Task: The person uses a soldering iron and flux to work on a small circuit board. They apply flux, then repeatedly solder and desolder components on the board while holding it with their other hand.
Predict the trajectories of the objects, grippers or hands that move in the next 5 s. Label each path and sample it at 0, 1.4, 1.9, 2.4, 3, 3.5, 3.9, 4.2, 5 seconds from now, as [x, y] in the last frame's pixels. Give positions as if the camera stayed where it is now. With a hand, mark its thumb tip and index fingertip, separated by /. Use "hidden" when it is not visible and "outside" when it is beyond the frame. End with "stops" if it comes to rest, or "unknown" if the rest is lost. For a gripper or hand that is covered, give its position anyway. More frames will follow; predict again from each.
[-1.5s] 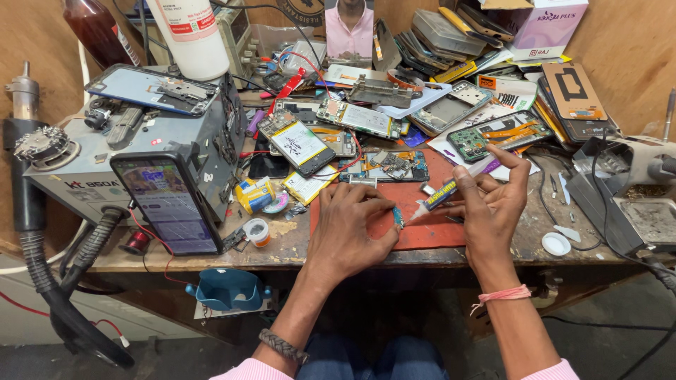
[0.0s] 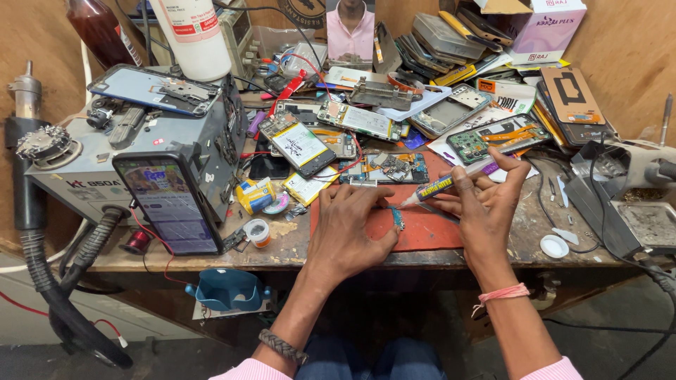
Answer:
flux syringe: [449, 184] [452, 185] [477, 177] [519, 206] [526, 206] stops
soldering iron: [666, 169] [666, 169] [666, 169] [666, 169] outside [573, 206] [474, 227] [437, 217] [445, 215]
solder wire spool: [362, 184] [362, 184] [362, 184] [362, 197] [363, 195] [357, 187] [371, 185] [385, 197] [380, 216]
left hand: [393, 229]/[389, 194] [393, 228]/[388, 195] [386, 224]/[385, 198] [346, 204]/[351, 188] [362, 204]/[357, 181] [359, 201]/[366, 192] [373, 203]/[379, 190] [381, 217]/[386, 197] [385, 223]/[392, 201]
right hand: [457, 170]/[489, 153] [461, 171]/[493, 152] [495, 166]/[533, 166] [514, 215]/[530, 200] outside outside [427, 206]/[443, 184] [390, 216]/[405, 187] [398, 216]/[412, 184]

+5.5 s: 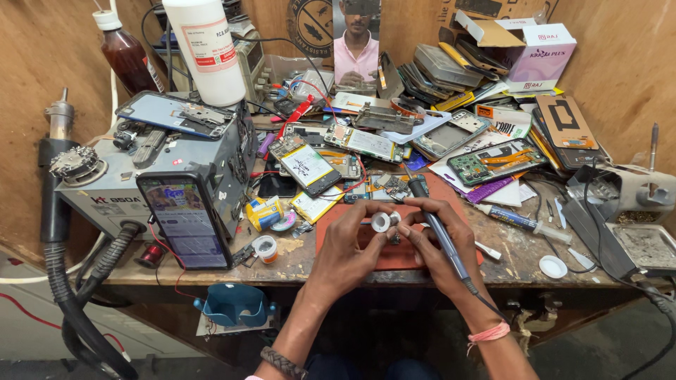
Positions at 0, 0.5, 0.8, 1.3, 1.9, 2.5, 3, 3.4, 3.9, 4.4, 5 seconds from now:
soldering iron: [440, 234] [456, 228] [451, 228] [461, 234] [463, 246] [465, 245] [468, 245] [470, 244] [470, 243] [471, 244] [478, 247]
solder wire spool: [381, 223] [374, 206] [375, 208] [367, 202] [357, 200] [362, 205] [363, 206] [364, 205] [367, 206] [365, 205] [358, 200]
left hand: [391, 231]/[387, 212] [383, 216]/[375, 197] [383, 217]/[375, 206] [377, 211]/[367, 200] [369, 207]/[359, 194] [371, 213]/[363, 200] [372, 214]/[365, 201] [372, 214]/[365, 200] [374, 216]/[367, 200] [373, 214]/[367, 200] [369, 208]/[358, 192]
right hand: [402, 230]/[408, 202] [417, 219]/[429, 198] [408, 228]/[423, 199] [429, 215]/[431, 192] [429, 222]/[415, 217] [431, 219]/[417, 215] [435, 216]/[419, 213] [437, 218]/[421, 219] [438, 218]/[421, 217] [439, 216]/[424, 215] [448, 221]/[445, 203]

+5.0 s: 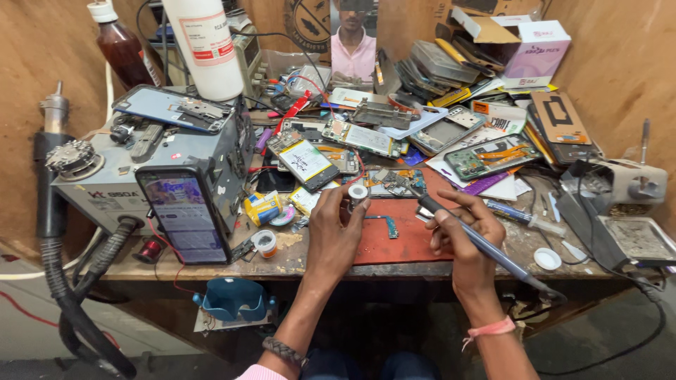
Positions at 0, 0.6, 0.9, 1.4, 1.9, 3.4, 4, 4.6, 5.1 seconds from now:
soldering iron: [475, 239] [669, 241] [660, 226] [665, 219] [665, 240] [557, 283] [453, 227] [452, 239] [468, 237]
solder wire spool: [356, 194] [358, 196] [360, 197] [358, 197] [357, 193] [373, 203] [378, 205] [386, 214] [377, 204]
left hand: [367, 203]/[356, 187] [370, 204]/[358, 191] [372, 204]/[360, 196] [371, 205]/[358, 196] [371, 202]/[359, 192] [380, 211]/[377, 190] [386, 216]/[377, 198] [394, 223]/[387, 209] [385, 212]/[376, 198]
right hand: [445, 214]/[442, 197] outside/[671, 246] [661, 211]/[657, 217] [643, 208]/[642, 220] [623, 214]/[633, 217] [506, 223]/[499, 209] [415, 210]/[418, 188] [405, 222]/[411, 195] [420, 211]/[423, 193]

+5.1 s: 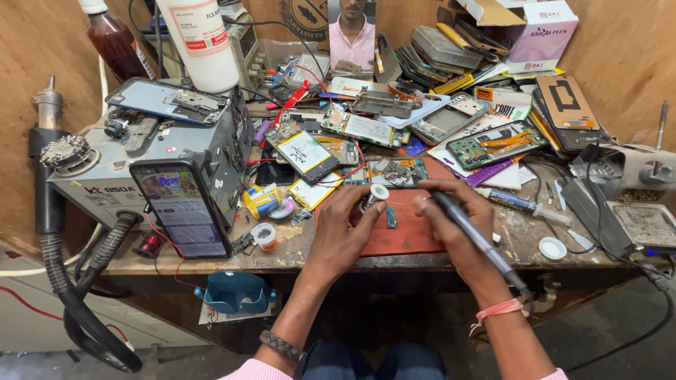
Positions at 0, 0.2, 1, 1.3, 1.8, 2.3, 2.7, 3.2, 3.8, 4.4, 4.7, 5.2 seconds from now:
soldering iron: [469, 229] [489, 221] stops
left hand: [384, 205]/[375, 190] [389, 215]/[379, 204] [381, 211]/[373, 191] [382, 213]/[377, 191] [378, 214]/[378, 191] [379, 217]/[378, 196] stops
right hand: [419, 203]/[423, 184] [470, 182]/[437, 174] [433, 207]/[438, 213] [435, 210]/[439, 214] [428, 213]/[431, 209] [430, 219]/[437, 228] [428, 218]/[433, 227] stops

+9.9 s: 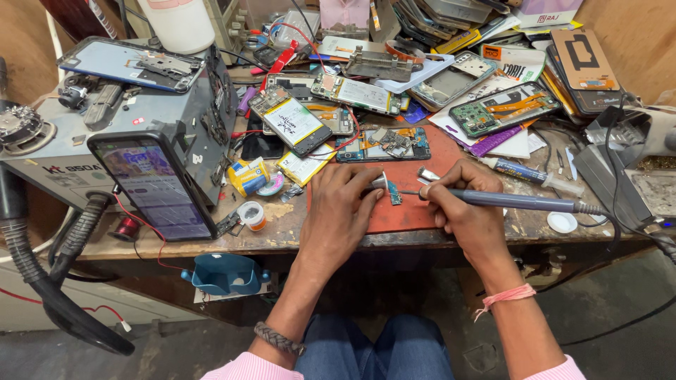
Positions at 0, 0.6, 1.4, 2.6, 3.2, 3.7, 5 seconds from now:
soldering iron: [494, 199] [479, 201] [486, 198] [469, 207] [463, 206] [492, 203] [500, 209]
solder wire spool: [377, 183] [390, 181] [394, 196] [382, 179] [382, 179] [374, 174] [370, 174]
left hand: [380, 194]/[377, 173] [399, 190]/[394, 159] [411, 206]/[400, 190] [385, 192]/[384, 173] [384, 192]/[390, 167] [376, 183]/[375, 165] [369, 187]/[375, 170]
right hand: [427, 187]/[435, 195] [415, 186]/[420, 162] [422, 185]/[427, 159] [405, 196]/[408, 166] [398, 198]/[401, 171] [453, 167]/[437, 149] [435, 192]/[438, 195]

